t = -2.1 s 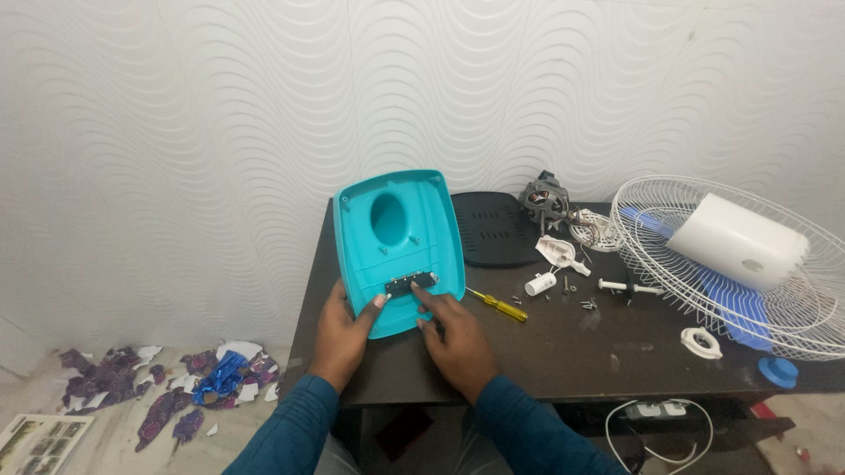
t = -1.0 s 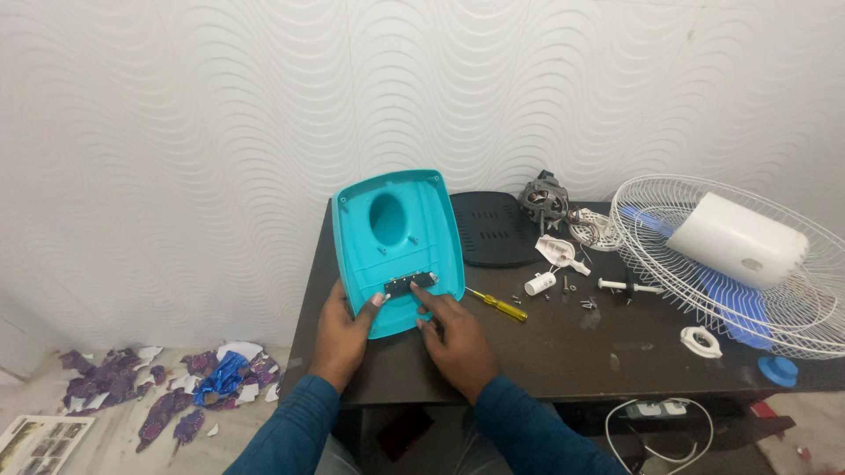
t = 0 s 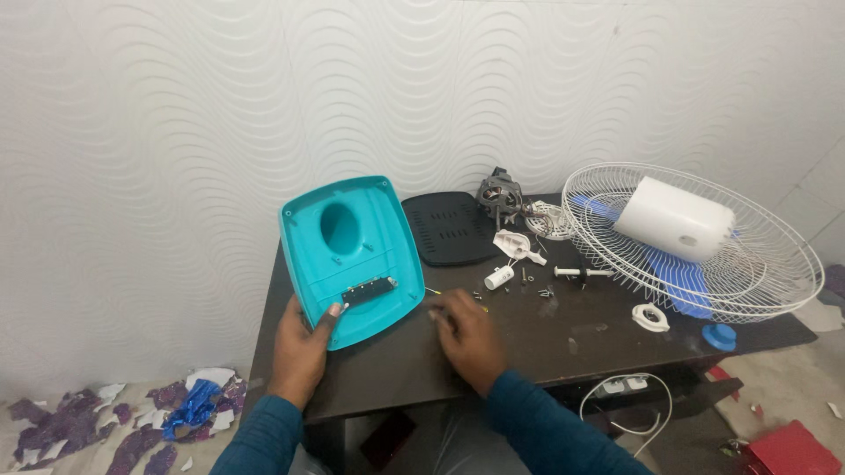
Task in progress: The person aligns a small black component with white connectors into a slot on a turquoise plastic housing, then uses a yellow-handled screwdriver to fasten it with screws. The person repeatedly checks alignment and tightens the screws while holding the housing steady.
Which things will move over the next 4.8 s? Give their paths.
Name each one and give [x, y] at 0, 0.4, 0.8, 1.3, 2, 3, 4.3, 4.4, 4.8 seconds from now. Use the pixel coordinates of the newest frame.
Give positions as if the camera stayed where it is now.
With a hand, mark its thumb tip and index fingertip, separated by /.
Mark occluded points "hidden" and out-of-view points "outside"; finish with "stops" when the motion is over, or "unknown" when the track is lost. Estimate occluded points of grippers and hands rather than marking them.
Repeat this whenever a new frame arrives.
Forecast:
small metal screw: [477, 294] [477, 294] [477, 293] [476, 294] [477, 296] [428, 294] [340, 309] stops
right hand: [436, 315]/[432, 304] [484, 293]/[488, 288] [479, 295]/[485, 295] [479, 297]/[483, 294] [481, 299]/[483, 296] [430, 298]/[424, 286] [342, 313]/[347, 306] [342, 313]/[352, 307] [343, 313]/[362, 308]

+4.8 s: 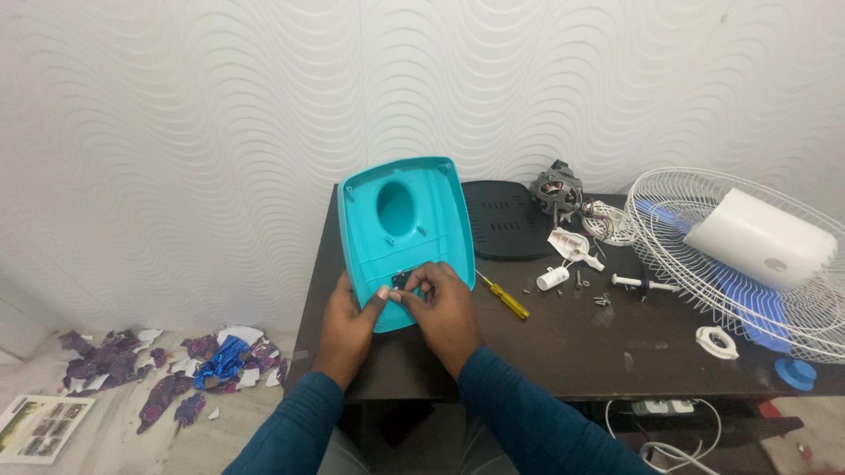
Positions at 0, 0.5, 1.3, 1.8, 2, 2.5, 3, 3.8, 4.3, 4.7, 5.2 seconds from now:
yellow-handled screwdriver: [502, 294] [502, 294] [500, 296] [458, 305] [429, 313] [431, 312] [433, 312] [430, 311] [430, 306] stops
right hand: [392, 295]/[412, 292] [396, 297]/[410, 296] [500, 305]/[515, 296] [462, 315]/[465, 299] [441, 331]/[440, 312] [443, 327]/[442, 309] [444, 326]/[444, 310] [442, 326]/[441, 309] [439, 320]/[441, 303] [432, 316]/[437, 301] [425, 304]/[440, 296]

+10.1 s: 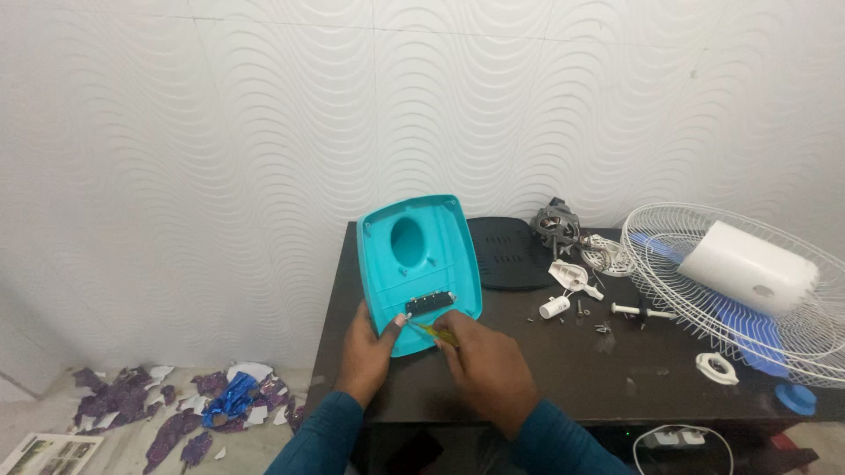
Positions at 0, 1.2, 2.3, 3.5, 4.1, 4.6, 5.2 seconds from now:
right hand: [439, 342]/[443, 328] [428, 338]/[438, 330] [423, 331]/[452, 335] [429, 340]/[435, 334] [432, 340]/[438, 331] [430, 337]/[436, 331] [424, 337]/[438, 334]

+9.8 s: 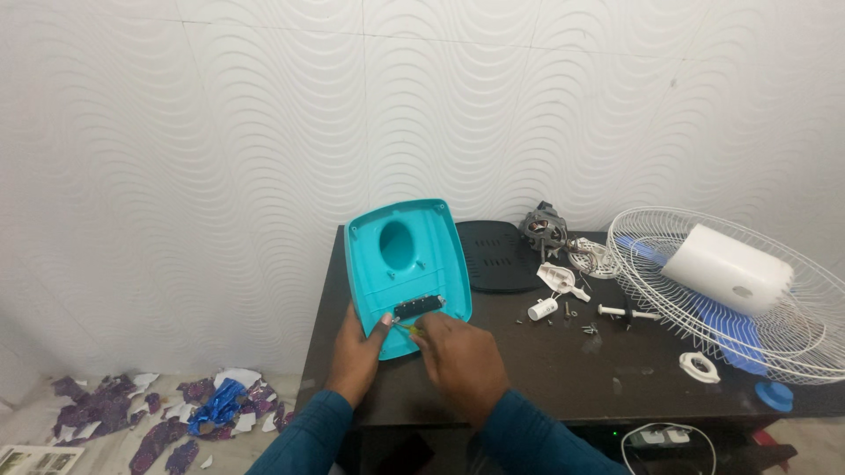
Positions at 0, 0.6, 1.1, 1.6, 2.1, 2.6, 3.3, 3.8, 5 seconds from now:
yellow-handled screwdriver: [415, 331] [411, 333] [406, 336] [414, 335] [408, 333] [410, 338] [481, 322] [476, 330] [524, 311]
left hand: [387, 315]/[373, 296] [389, 316]/[375, 298] [387, 316]/[375, 298] [386, 314]/[375, 296] [383, 313]/[374, 300] [386, 315]/[379, 303] [376, 305]/[358, 288] [421, 330]/[406, 282] [409, 331]/[425, 301]
right hand: [413, 336]/[423, 334] [410, 345]/[416, 336] [407, 345]/[413, 339] [413, 342]/[419, 332] [414, 349]/[414, 337] [411, 344]/[417, 340] [484, 329]/[480, 308] [481, 341]/[476, 324] [519, 315]/[525, 314]

